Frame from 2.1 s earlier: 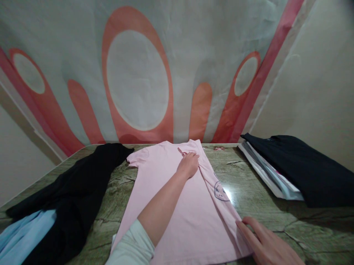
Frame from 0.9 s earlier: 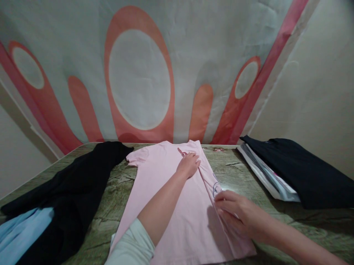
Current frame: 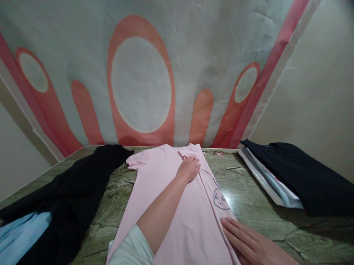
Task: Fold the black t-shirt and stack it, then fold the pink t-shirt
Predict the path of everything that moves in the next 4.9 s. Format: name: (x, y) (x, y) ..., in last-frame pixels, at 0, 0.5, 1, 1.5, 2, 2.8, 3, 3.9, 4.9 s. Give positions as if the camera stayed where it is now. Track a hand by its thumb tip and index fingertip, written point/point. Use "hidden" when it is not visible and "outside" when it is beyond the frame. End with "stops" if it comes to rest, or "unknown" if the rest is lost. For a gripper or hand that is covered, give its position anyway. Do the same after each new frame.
left hand: (200, 164)/(200, 161) (197, 164)/(199, 167) (198, 166)/(199, 167) (206, 174)/(206, 166) (218, 194)/(216, 177) (217, 192)/(216, 176) (217, 192)/(215, 176) (217, 191)/(215, 176) (208, 179)/(204, 178)
right hand: (241, 251)/(221, 234) (208, 173)/(200, 172) (211, 168)/(205, 167) (209, 175)/(207, 177) (215, 170)/(209, 167) (214, 157)/(213, 154) (216, 151)/(216, 154) (212, 155)/(214, 156) (212, 153)/(214, 156)

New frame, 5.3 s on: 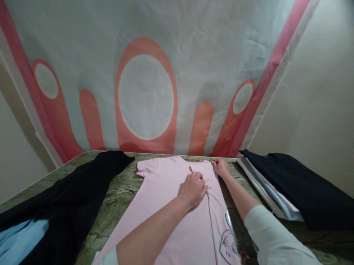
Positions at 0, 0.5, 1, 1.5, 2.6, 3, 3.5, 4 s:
left hand: (209, 187)/(205, 188) (204, 182)/(203, 182) (203, 183)/(204, 178) (193, 176)/(193, 170) (165, 179)/(162, 169) (145, 168)/(136, 159) (147, 169)/(142, 165) (144, 165)/(134, 161)
right hand: (213, 162)/(215, 165) (216, 160)/(216, 162) (202, 173)/(201, 165) stops

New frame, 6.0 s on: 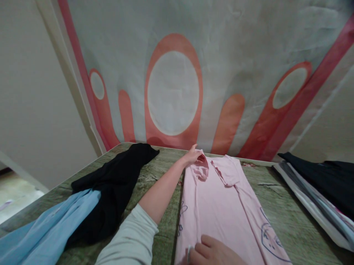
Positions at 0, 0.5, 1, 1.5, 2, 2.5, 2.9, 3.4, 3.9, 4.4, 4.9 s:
left hand: (202, 151)/(197, 144) (183, 158)/(187, 156) (189, 162)/(193, 159) (194, 165)/(195, 157) (195, 167)/(196, 159) (194, 166)/(195, 159) (195, 167)/(198, 163) stops
right hand: outside/(193, 264) (208, 199)/(202, 196) (206, 161)/(206, 156) (213, 157)/(212, 157) (208, 170)/(212, 158) (213, 176)/(210, 177) (207, 179)/(205, 180) (211, 178)/(208, 179) (207, 195)/(204, 193) (199, 234)/(206, 237) (201, 248)/(206, 248)

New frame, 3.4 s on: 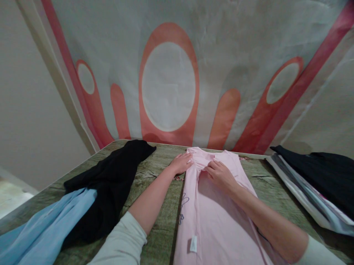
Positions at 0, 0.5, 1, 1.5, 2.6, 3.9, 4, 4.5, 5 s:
right hand: (208, 172)/(206, 173) (205, 188)/(202, 186) (198, 225)/(205, 228) (201, 238)/(205, 238) outside (218, 161)/(216, 158) (217, 156)/(218, 156) (216, 155)/(217, 157) (217, 156)/(217, 152)

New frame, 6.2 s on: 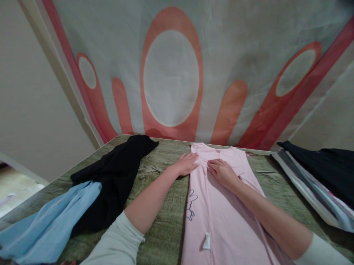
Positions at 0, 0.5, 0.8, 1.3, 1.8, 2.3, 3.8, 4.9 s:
left hand: (199, 165)/(200, 157) (206, 175)/(203, 164) (208, 175)/(203, 162) unknown
right hand: (210, 167)/(206, 166) (210, 167)/(209, 169) (211, 168)/(210, 169) (212, 167)/(211, 169) (218, 168)/(211, 167) (219, 151)/(221, 153) (207, 158)/(205, 152) (201, 160)/(201, 156)

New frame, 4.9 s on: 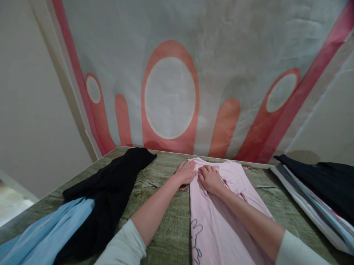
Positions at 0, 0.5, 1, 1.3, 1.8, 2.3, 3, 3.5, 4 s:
left hand: (198, 172)/(198, 164) (196, 167)/(195, 160) (207, 174)/(205, 167) (209, 178)/(206, 168) (212, 177)/(213, 172) (218, 184)/(219, 174) (218, 184)/(219, 174) (228, 180)/(228, 173) (230, 184)/(228, 174)
right hand: (200, 175)/(200, 170) (207, 181)/(203, 177) (227, 175)/(223, 173) (224, 177)/(222, 170) (227, 166)/(224, 166) (221, 168)/(220, 168) (230, 161)/(227, 159) (242, 163)/(238, 163) (239, 163)/(240, 166)

